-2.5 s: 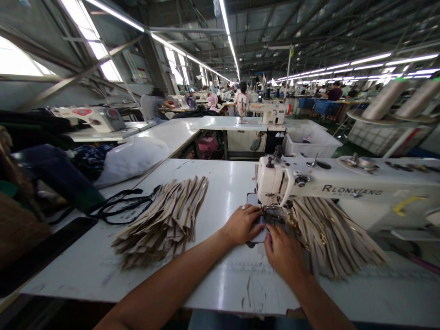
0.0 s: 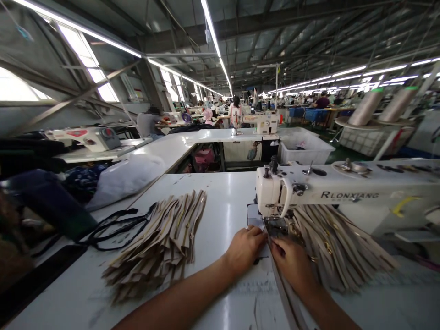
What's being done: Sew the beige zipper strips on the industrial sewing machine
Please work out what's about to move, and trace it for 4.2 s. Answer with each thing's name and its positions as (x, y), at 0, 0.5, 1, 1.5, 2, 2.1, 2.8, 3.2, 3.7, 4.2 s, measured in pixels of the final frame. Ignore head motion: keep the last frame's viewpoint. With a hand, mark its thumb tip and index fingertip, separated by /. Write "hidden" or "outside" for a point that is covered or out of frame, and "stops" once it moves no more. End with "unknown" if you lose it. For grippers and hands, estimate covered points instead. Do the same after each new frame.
beige zipper strip: (282, 286) (282, 288) (281, 289) (282, 288) (284, 294) (283, 294) (286, 287) (286, 290) (283, 282) (271, 260)
right hand: (274, 244)/(267, 244) (274, 244)/(268, 242) (276, 246)/(270, 242) (274, 243)/(270, 239) (274, 241)/(269, 238) (274, 241)/(269, 238) (282, 257)/(277, 248) (284, 260)/(275, 254) (280, 249)/(271, 249) (273, 239)/(267, 236)

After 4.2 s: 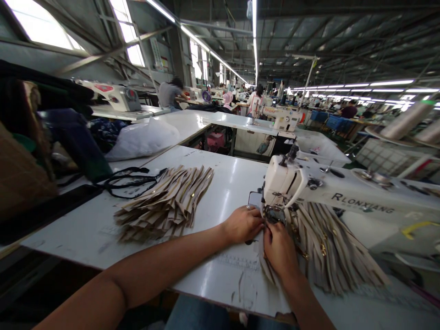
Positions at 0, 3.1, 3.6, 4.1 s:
beige zipper strip: (263, 246) (160, 197) (158, 199) hidden
left hand: (264, 226)/(264, 226) (176, 184)/(167, 186) (156, 191)/(146, 193) unknown

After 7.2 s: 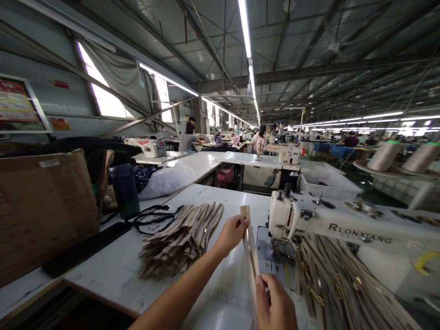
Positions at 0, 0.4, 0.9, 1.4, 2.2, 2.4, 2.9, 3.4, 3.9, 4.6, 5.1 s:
beige zipper strip: (252, 261) (271, 260) (274, 266) (274, 268) (270, 263) (269, 258) (272, 254) (274, 255) (274, 255) (274, 252) (274, 257)
small purple-handled thread snips: hidden hidden hidden hidden hidden hidden hidden hidden hidden (282, 276) (285, 288)
left hand: (248, 221)/(247, 232) (265, 259)/(266, 258) (273, 259)/(274, 260) (272, 262)/(279, 263) (268, 255)/(271, 254) (269, 250)/(272, 249) unknown

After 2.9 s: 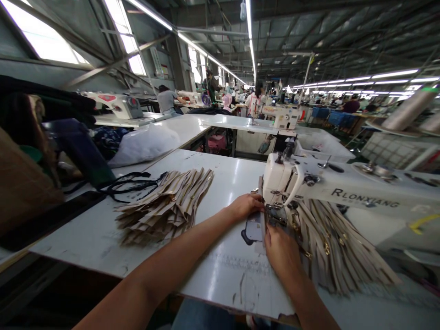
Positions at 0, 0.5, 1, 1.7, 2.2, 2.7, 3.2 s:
small purple-handled thread snips: hidden hidden hidden (271, 237) (274, 247) (274, 246) (271, 241)
right hand: (270, 232)/(264, 227) (271, 234)/(265, 227) (272, 237)/(265, 231) (271, 237)/(267, 234) (271, 242)/(270, 247) (271, 241)/(271, 247) (270, 236)/(266, 235)

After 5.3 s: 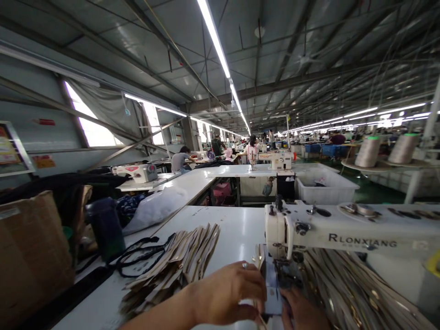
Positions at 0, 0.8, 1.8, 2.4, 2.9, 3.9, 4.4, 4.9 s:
beige zipper strip: (261, 307) (283, 314) outside outside outside outside outside outside
left hand: (264, 321)/(260, 319) (272, 278)/(274, 270) (281, 292)/(288, 287) (283, 288)/(286, 289) (282, 284)/(288, 286) (283, 288)/(290, 286) (283, 288)/(291, 288) (282, 290)/(286, 293)
right hand: (288, 305)/(276, 294) (284, 292)/(281, 301) (289, 295)/(283, 290) (290, 297)/(284, 292) (289, 294)/(283, 289) (291, 298)/(285, 293) (298, 326)/(290, 312) (299, 322)/(287, 313)

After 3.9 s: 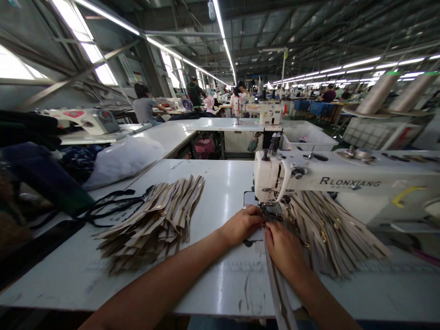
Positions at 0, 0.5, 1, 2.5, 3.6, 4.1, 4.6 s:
beige zipper strip: (274, 280) (276, 281) (274, 274) (264, 243) (251, 232) (185, 206) (157, 214)
left hand: (264, 224)/(270, 222) (264, 224)/(271, 224) (263, 226)/(267, 227) (260, 223)/(266, 222) (245, 241)/(253, 230) (186, 188)/(193, 189) (173, 188)/(172, 191)
right hand: (270, 230)/(265, 227) (275, 247)/(268, 239) (275, 244)/(265, 239) (267, 225)/(263, 219) (258, 234)/(249, 231) stops

